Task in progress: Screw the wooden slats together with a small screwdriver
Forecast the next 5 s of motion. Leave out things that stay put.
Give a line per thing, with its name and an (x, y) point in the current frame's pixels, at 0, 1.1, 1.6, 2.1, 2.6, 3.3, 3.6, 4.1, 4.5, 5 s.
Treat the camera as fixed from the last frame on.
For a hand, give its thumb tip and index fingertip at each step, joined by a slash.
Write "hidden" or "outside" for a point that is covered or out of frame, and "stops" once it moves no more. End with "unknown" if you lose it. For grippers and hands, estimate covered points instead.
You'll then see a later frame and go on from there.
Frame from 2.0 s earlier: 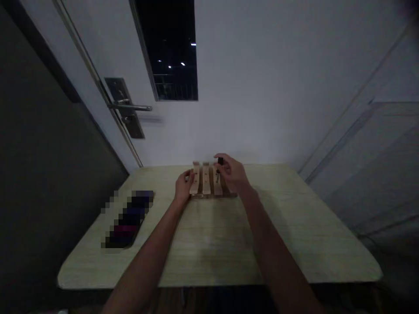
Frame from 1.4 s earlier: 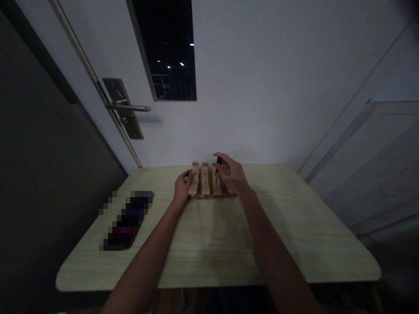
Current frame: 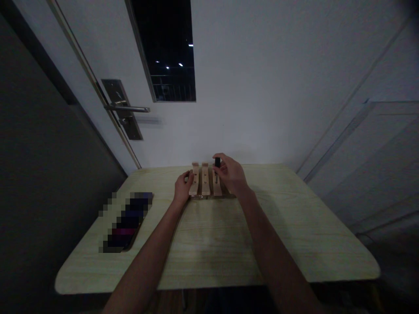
small black-handled screwdriver: (217, 167) (206, 166) stops
right hand: (214, 168)/(213, 159) (204, 168)/(200, 161) (202, 165)/(198, 158) (199, 164)/(200, 166) (203, 165)/(198, 162) (205, 167)/(202, 161) (201, 166)/(203, 163) (206, 170)/(205, 161) stops

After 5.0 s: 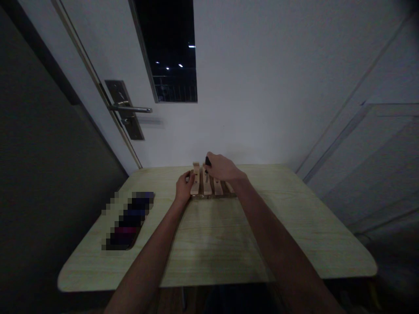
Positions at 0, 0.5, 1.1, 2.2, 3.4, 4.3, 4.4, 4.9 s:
left hand: (194, 174)/(192, 172) (194, 174)/(193, 172) (188, 169)/(189, 169) (214, 197)/(214, 194) (194, 174)/(195, 172) (193, 179)/(197, 173) stops
right hand: (207, 166)/(208, 163) (204, 165)/(206, 164) (200, 167)/(204, 172) (197, 165)/(204, 170) (203, 166)/(203, 160) (200, 163)/(205, 162) (201, 162)/(204, 163) (203, 162)/(205, 158)

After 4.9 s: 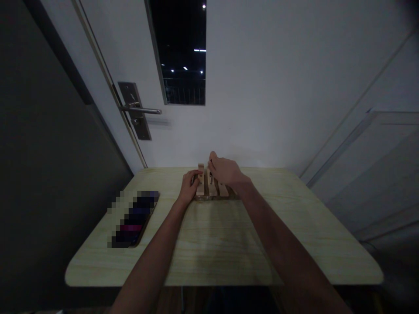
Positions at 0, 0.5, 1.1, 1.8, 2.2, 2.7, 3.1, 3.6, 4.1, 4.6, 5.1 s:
right hand: (209, 163)/(211, 160) (209, 163)/(207, 165) (208, 169)/(207, 166) (208, 170)/(205, 162) (208, 169)/(207, 160) (213, 168)/(209, 154) stops

